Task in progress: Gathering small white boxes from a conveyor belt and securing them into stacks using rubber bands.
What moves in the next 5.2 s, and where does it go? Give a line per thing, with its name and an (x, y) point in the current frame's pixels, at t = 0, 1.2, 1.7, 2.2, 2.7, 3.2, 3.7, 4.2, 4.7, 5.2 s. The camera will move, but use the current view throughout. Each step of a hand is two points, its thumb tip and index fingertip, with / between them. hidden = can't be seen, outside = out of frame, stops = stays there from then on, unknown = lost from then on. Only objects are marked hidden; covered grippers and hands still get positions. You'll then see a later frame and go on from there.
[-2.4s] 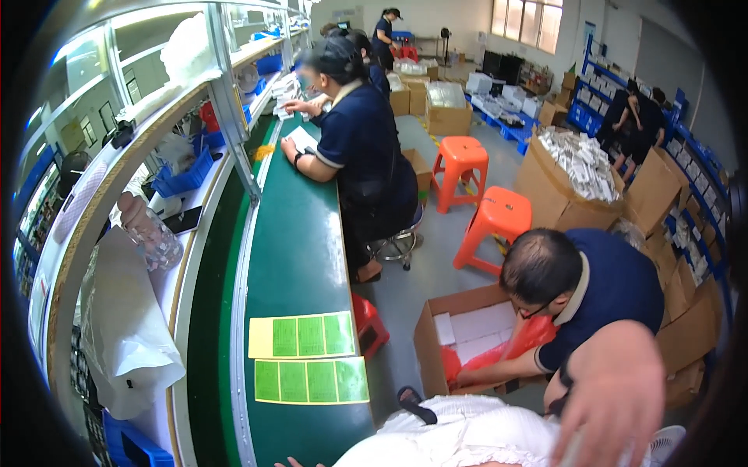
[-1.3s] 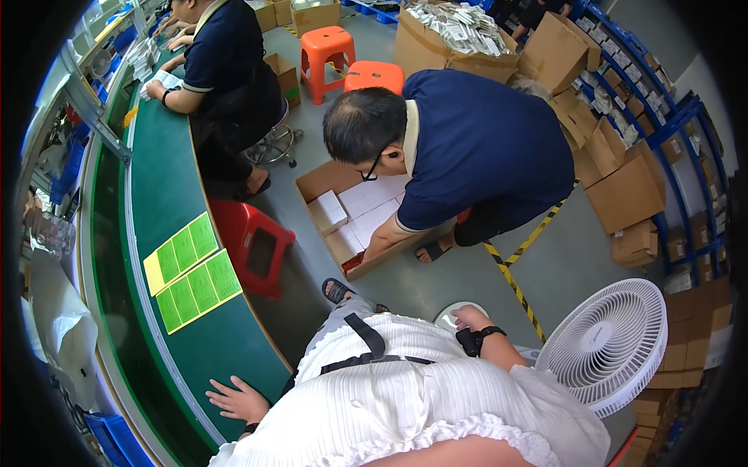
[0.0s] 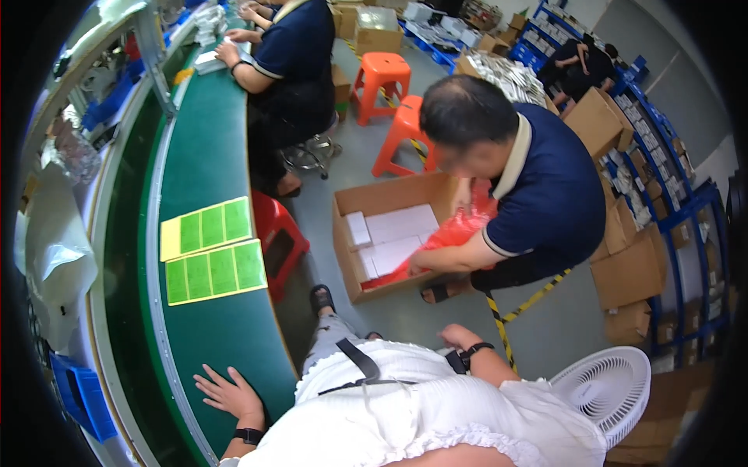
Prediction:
left hand: (229, 372)/(204, 368) (223, 389)/(199, 384) (225, 381)/(201, 377) (226, 375)/(202, 372) (222, 371)/(198, 368) unknown
right hand: (437, 335)/(444, 342) (422, 329)/(427, 328) (300, 186)/(299, 149) (301, 202)/(284, 151) (443, 345)/(450, 348) (444, 346)/(446, 348) (450, 360)/(454, 365) (452, 364)/(455, 366) (445, 353)/(449, 351) unknown

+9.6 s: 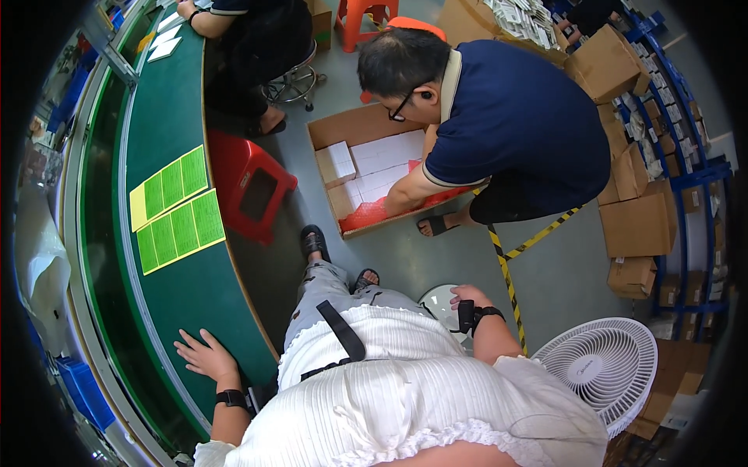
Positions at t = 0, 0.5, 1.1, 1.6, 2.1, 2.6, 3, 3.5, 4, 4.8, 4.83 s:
right hand: (449, 289)/(449, 293) (449, 298)/(451, 299) (385, 271)/(385, 258) (375, 243)/(367, 232) (377, 245)/(371, 240) (376, 241)/(368, 236) (373, 240)/(366, 234) (373, 240)/(366, 235) (374, 241)/(365, 235) stops

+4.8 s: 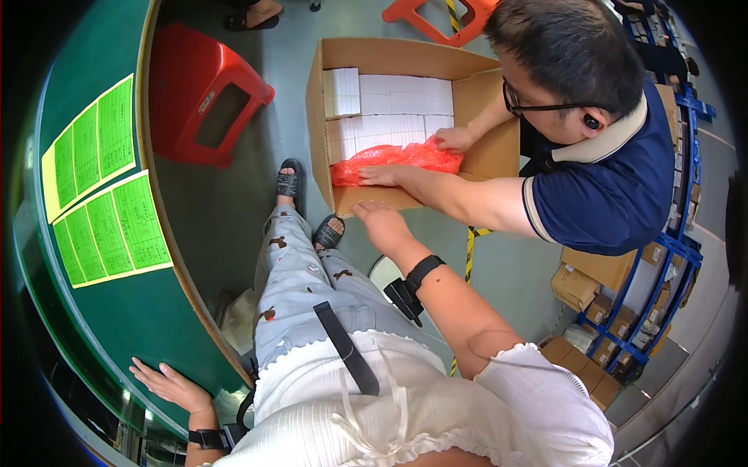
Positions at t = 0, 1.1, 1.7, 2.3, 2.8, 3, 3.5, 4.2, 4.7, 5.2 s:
right hand: (372, 224)/(356, 207) (343, 252)/(333, 229) (346, 257)/(343, 239) (346, 261)/(345, 241) (349, 258)/(348, 244) stops

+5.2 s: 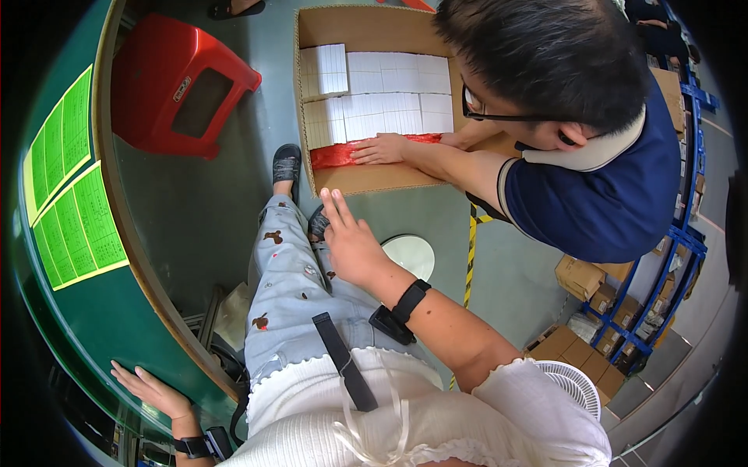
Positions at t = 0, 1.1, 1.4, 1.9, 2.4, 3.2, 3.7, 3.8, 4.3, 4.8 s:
right hand: (336, 249)/(339, 235) (338, 249)/(339, 236) (339, 249)/(340, 236) (339, 252)/(341, 237) (339, 248)/(340, 231) (367, 255)/(372, 232) (436, 394)/(438, 352) (425, 392)/(426, 350) (430, 378)/(430, 343) (415, 388)/(424, 365)

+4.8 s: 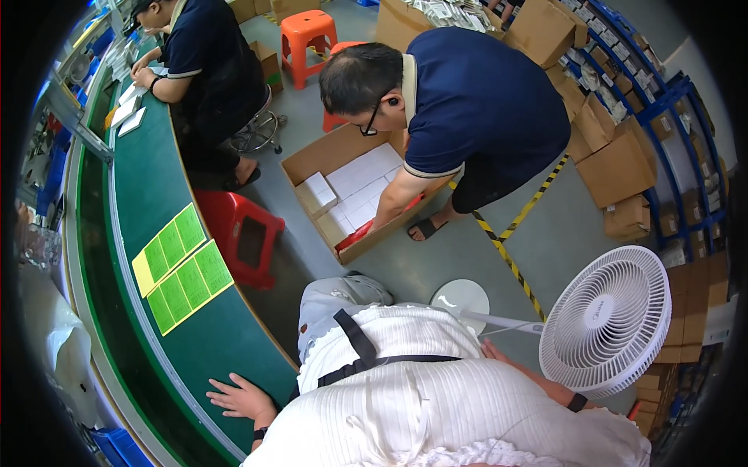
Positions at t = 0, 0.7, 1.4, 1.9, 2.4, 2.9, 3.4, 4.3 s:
right hand: (483, 372)/(480, 347) (468, 362)/(454, 339) (474, 369)/(456, 343) (467, 355)/(452, 340) (471, 360)/(453, 337) (471, 368)/(455, 341) (382, 167)/(385, 159) (323, 207)/(330, 184)

